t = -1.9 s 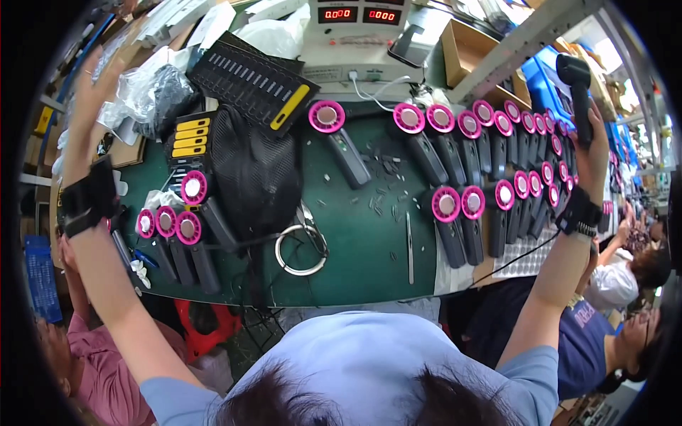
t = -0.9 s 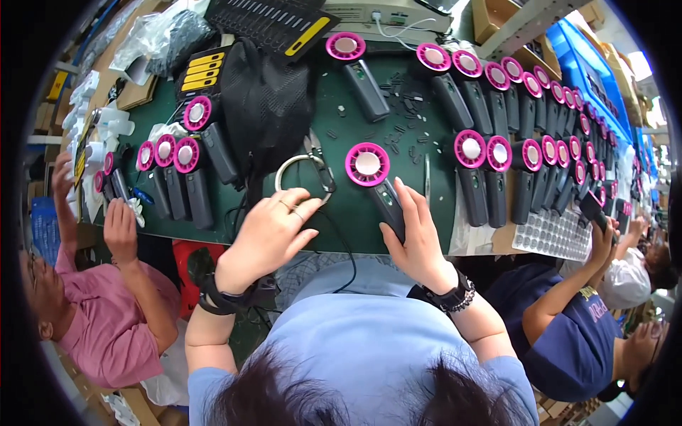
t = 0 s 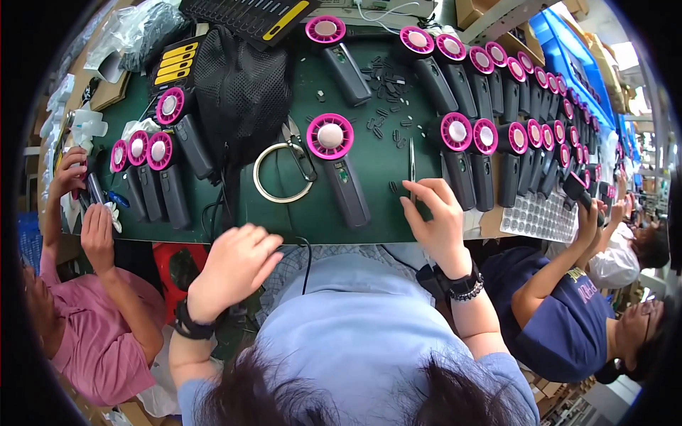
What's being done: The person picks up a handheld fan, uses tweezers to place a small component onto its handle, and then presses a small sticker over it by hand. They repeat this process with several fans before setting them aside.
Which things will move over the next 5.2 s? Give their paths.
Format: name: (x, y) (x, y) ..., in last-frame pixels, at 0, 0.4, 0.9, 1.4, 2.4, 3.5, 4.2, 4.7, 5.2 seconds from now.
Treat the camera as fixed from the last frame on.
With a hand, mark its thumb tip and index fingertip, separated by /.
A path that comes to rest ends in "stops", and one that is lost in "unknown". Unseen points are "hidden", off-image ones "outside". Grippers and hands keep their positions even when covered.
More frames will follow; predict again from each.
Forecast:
black handheld fan with pink head: (458, 160) (458, 160) (458, 160) (458, 160) (458, 160) hidden (455, 189) (441, 194) (414, 198)
left hand: (276, 257)/(276, 246) (293, 204)/(287, 193) (298, 203)/(293, 192) (172, 219)/(155, 212) (155, 200)/(133, 192) (277, 216)/(271, 190) (322, 175)/(319, 120) (367, 162)/(372, 103) (356, 171)/(362, 122)
right hand: (407, 204)/(404, 183) (395, 184)/(392, 174) (399, 142)/(394, 125) (430, 159)/(424, 149) (437, 173)/(431, 164) (455, 172)/(461, 141) (441, 222)/(450, 205) (434, 227)/(456, 191) (412, 238)/(423, 195)

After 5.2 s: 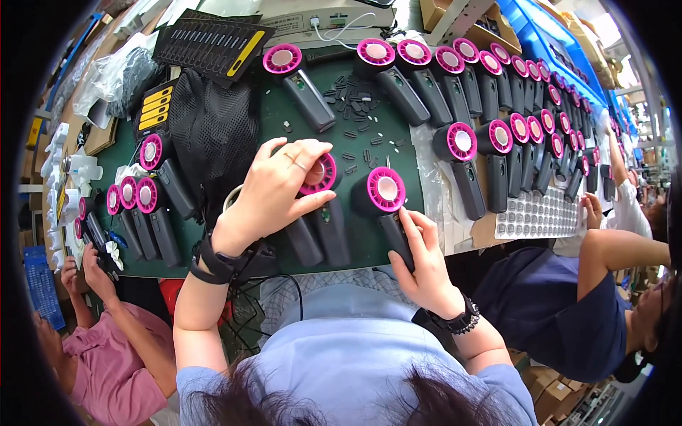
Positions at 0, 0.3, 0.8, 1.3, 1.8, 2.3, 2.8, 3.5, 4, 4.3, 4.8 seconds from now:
black handheld fan with pink head: (391, 215) (395, 197) (374, 197) stops
metal tweezers: (389, 205) (389, 205) (389, 205) (400, 208) (407, 212) (463, 178) (478, 171) (382, 183) (364, 203) (360, 203) (359, 200)
small black and white components: hidden hidden hidden (289, 124) (290, 124) (292, 125) (290, 141) (286, 181) (289, 207) (287, 209) (293, 213)
left hand: (329, 195)/(326, 145) (334, 203)/(337, 152) (331, 200)/(326, 156) (284, 129)/(285, 115) (294, 135)/(280, 121) (292, 130)/(282, 120) (294, 131)/(288, 126) (280, 195)/(278, 178) (283, 216)/(275, 202) (281, 218)/(273, 205) (295, 227)/(290, 202)
right hand: (397, 256)/(402, 210) (396, 237)/(409, 191) (406, 224)/(407, 190) (419, 213)/(405, 203) (424, 208)/(416, 200) (462, 173)/(463, 167) (476, 166)/(462, 157) (400, 184)/(383, 180) (392, 198)/(371, 196) (384, 190)/(365, 197) (386, 186)/(368, 192)

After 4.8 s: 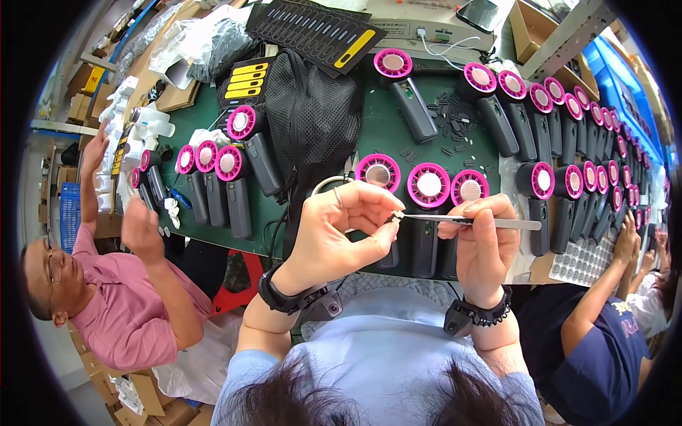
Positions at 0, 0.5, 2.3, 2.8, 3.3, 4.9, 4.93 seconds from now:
metal tweezers: (471, 220) (474, 219) (440, 213) (412, 249) (419, 254) (446, 224) (446, 221)
small black and white components: (395, 216) (400, 215) (357, 242) (356, 243) (357, 240) (360, 232) (357, 231)
left hand: (394, 230)/(394, 205) (391, 219)/(402, 212) (352, 236)/(362, 232) (353, 237)/(361, 232) (355, 236)/(364, 231) (360, 230)/(369, 214) (357, 229)/(365, 213)
right hand: (486, 212)/(468, 213) (481, 211)/(465, 210) (423, 207)/(419, 209) (399, 237)/(396, 230) (407, 242)/(404, 235) (440, 220)/(433, 219) (440, 217)/(433, 216)

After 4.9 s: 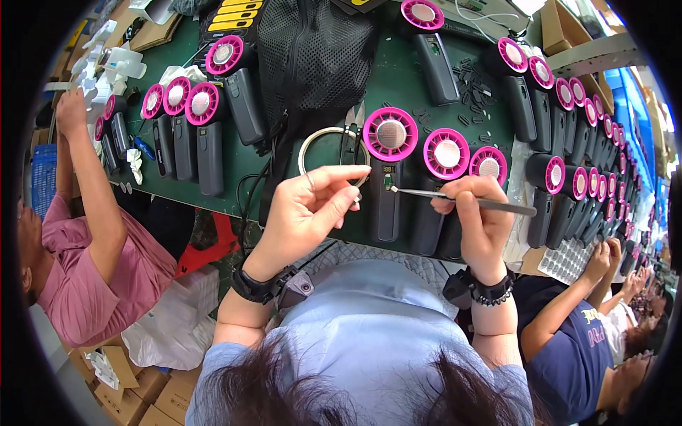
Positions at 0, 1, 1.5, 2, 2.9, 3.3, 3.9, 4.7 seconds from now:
metal tweezers: (466, 201) (457, 192) (451, 209) (450, 217) (460, 221) (462, 221) stops
small black and white components: (357, 197) (346, 194) (346, 195) (358, 192) (383, 185) (385, 183) stops
left hand: (357, 195)/(368, 176) (343, 190)/(351, 169) (342, 189)/(350, 171) unknown
right hand: (461, 196)/(451, 193) (433, 186)/(429, 186) (427, 203)/(426, 200) (425, 211)/(426, 207) (451, 224)/(443, 212) (454, 226)/(445, 211) (458, 223)/(448, 211) (463, 225)/(454, 213)

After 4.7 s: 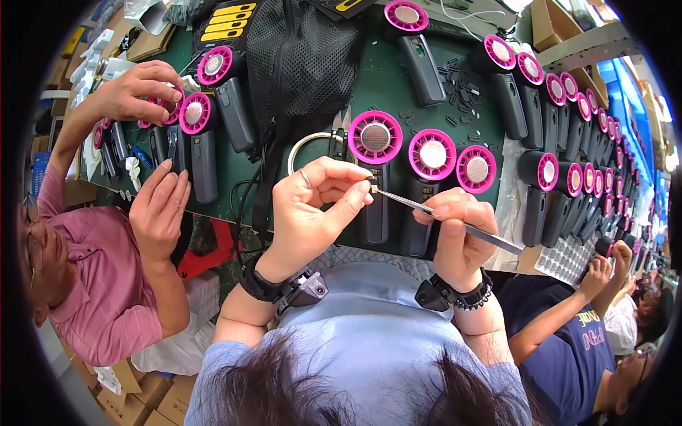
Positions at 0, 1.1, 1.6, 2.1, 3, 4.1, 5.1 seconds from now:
metal tweezers: (450, 220) (485, 208) (484, 201) (478, 206) (474, 227) (562, 199) (505, 95)
right hand: (445, 224)/(437, 212) (470, 202)/(462, 204) (463, 200)/(462, 204) (451, 207)/(453, 208) (453, 224)/(455, 223) (566, 194)/(553, 186) (491, 86)/(486, 82)

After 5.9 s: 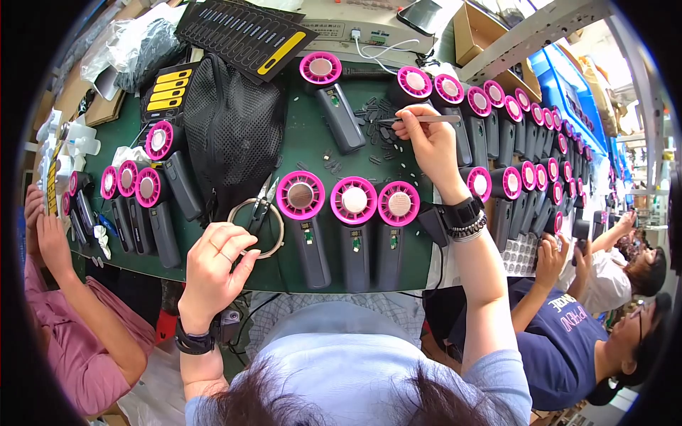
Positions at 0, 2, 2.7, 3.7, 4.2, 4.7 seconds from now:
metal tweezers: (420, 119) (413, 123) (448, 247) (398, 273) (391, 280) (393, 283)
left hand: (252, 251)/(249, 241) (303, 241)/(306, 224) (335, 228)/(335, 212) (333, 249)/(336, 237) (335, 254)/(333, 241) (339, 255)/(335, 242)
right hand: (404, 114)/(398, 115) (396, 122)/(393, 120) (450, 241)/(437, 239) (381, 266)/(388, 260) (376, 268)/(381, 263) (377, 270)/(381, 268)

